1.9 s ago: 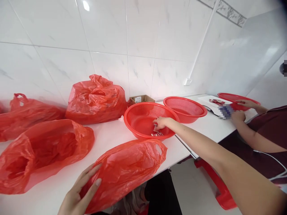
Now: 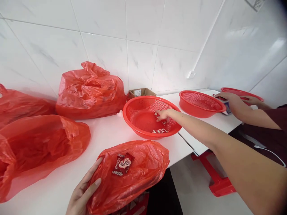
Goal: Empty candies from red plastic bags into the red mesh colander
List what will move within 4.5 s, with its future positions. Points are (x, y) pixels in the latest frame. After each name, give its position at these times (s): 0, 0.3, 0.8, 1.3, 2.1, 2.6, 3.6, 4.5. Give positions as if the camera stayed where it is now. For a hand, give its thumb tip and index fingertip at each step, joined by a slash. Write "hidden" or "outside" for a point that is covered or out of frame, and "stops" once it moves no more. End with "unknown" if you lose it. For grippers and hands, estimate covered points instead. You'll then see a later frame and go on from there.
red plastic bag: (129, 173) (129, 172) (127, 178) (127, 173) (126, 178) (127, 173) (128, 171) (129, 177)
red mesh colander: (152, 118) (152, 118) (152, 118) (152, 118) (152, 118) (152, 118) (159, 120) (162, 122)
small red wrapped candies: (160, 118) (157, 117) (126, 167) (113, 193) stops
red and white candy packet: (160, 131) (160, 131) (160, 131) (160, 130) (124, 166) (125, 178) stops
left hand: (101, 176)/(98, 159) (101, 177)/(99, 159) (99, 177)/(95, 159) (98, 177)/(94, 160) (98, 178)/(94, 159) (97, 178)/(92, 160) (99, 179)/(95, 158) (94, 204)/(90, 194)
right hand: (156, 122)/(155, 112) (153, 120)/(153, 119) (121, 164)/(111, 154) (160, 135)/(158, 129) (116, 166)/(121, 159) (160, 140)/(157, 135) (151, 137)/(152, 138) (165, 158)/(158, 146)

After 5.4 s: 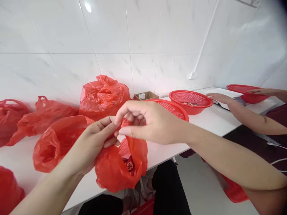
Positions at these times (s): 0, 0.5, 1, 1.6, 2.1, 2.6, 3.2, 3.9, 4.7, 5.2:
red plastic bag: (122, 162) (123, 177) (118, 154) (125, 161) (132, 142) (129, 166) (131, 170) (126, 155) (127, 162) (123, 173)
left hand: (120, 123)/(116, 133) (125, 144)/(118, 155) (121, 130)/(125, 132) (119, 137)/(125, 130) (109, 155)/(115, 153) (115, 156)/(118, 158) (121, 154)/(124, 155) (126, 153)/(128, 146) (94, 180)/(94, 192) (112, 156)/(121, 152)
right hand: (123, 128)/(120, 123) (108, 143)/(103, 138) (122, 137)/(121, 136) (124, 137)/(120, 141) (144, 119)/(145, 126) (138, 142)/(136, 145) (136, 151)/(134, 151) (131, 149)/(130, 142) (145, 139)/(144, 147) (128, 146)/(127, 149)

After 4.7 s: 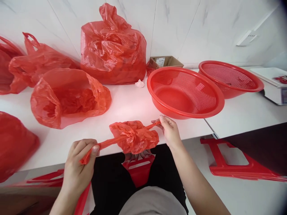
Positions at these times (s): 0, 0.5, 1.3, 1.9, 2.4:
red plastic bag: (135, 137) (132, 153) (130, 143) (129, 156) (131, 158)
left hand: (98, 148)/(98, 157) (118, 131)/(131, 128) (129, 137)/(129, 133) (126, 132)/(125, 129) (132, 139)/(134, 137)
right hand: (160, 116)/(156, 124) (141, 123)/(139, 126) (144, 138)/(142, 135) (131, 147)/(125, 138) (139, 141)/(136, 141)

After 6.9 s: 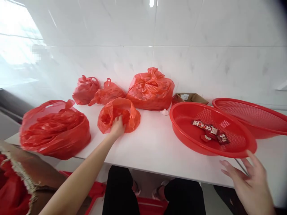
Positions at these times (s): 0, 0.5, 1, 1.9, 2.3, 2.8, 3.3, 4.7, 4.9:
red plastic bag: hidden (122, 123) (125, 149) (154, 155) (169, 171) (157, 195) (158, 148) (171, 155) (188, 178)
wide red plastic bag of spare bags: (119, 116) (120, 124) (115, 121) (118, 118) stops
left hand: (127, 121)/(124, 116) (126, 117)/(127, 121) (111, 160)/(116, 151) (106, 133)/(106, 136) (134, 144)/(138, 154) (115, 129)/(106, 143) (126, 125)/(128, 118) (147, 143)/(156, 142) (150, 157)/(160, 162)

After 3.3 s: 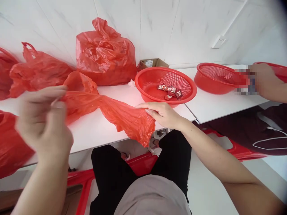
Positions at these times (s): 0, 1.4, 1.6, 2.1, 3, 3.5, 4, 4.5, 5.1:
red plastic bag: (121, 115) (138, 118) (151, 128) (134, 141) (146, 125) (149, 130) (131, 125) (134, 125) (136, 125)
long dark red snack bar: (167, 88) (167, 88) (167, 88) (167, 88) (165, 86) (158, 75) (137, 115) (141, 112) (141, 112)
handful of red wrapped candies: (175, 95) (175, 95) (175, 95) (175, 95) (175, 95) (175, 95) (175, 95) (170, 98) (145, 108)
left hand: (68, 101)/(67, 91) (112, 116)/(121, 111) (116, 126)/(127, 127) (121, 139)/(130, 140) (120, 122)/(125, 118) (126, 116)/(127, 115) (114, 117)/(115, 105) (117, 121)/(116, 110) (122, 116)/(118, 105)
right hand: (149, 110)/(135, 108) (158, 111)/(159, 110) (164, 96)/(160, 92) (153, 138)/(144, 125) (167, 90)/(165, 85) (157, 83)/(156, 82) (141, 120)/(133, 113) (169, 105)/(165, 100) (140, 116)/(137, 111)

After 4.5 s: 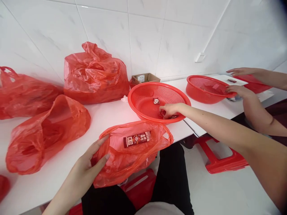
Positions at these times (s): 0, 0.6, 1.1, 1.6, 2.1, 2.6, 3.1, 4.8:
red plastic bag: (130, 152) (132, 152) (131, 150) (130, 152) (132, 150) (131, 150) (130, 150) (115, 149)
handful of red wrapped candies: (165, 113) (140, 133) (137, 150) (137, 150) (137, 150) (137, 150) (137, 150) hidden
shiny red candy packet: hidden hidden hidden (157, 111) (128, 152) stops
dark red square candy packet: (156, 101) (156, 101) (156, 101) (156, 101) (157, 104) (157, 107) (120, 143) (120, 143)
left hand: (110, 153)/(109, 136) (115, 145)/(110, 130) (110, 148)/(105, 133) (111, 150)/(106, 134) (111, 148)/(105, 132) (111, 149)/(104, 133) (109, 147)/(104, 132) unknown
right hand: (165, 120)/(160, 115) (136, 143)/(132, 136) (145, 110)/(142, 104) (160, 114)/(158, 114) (148, 109)/(149, 107) (152, 111)/(151, 110) (148, 106)/(146, 99) (152, 143)/(148, 134)

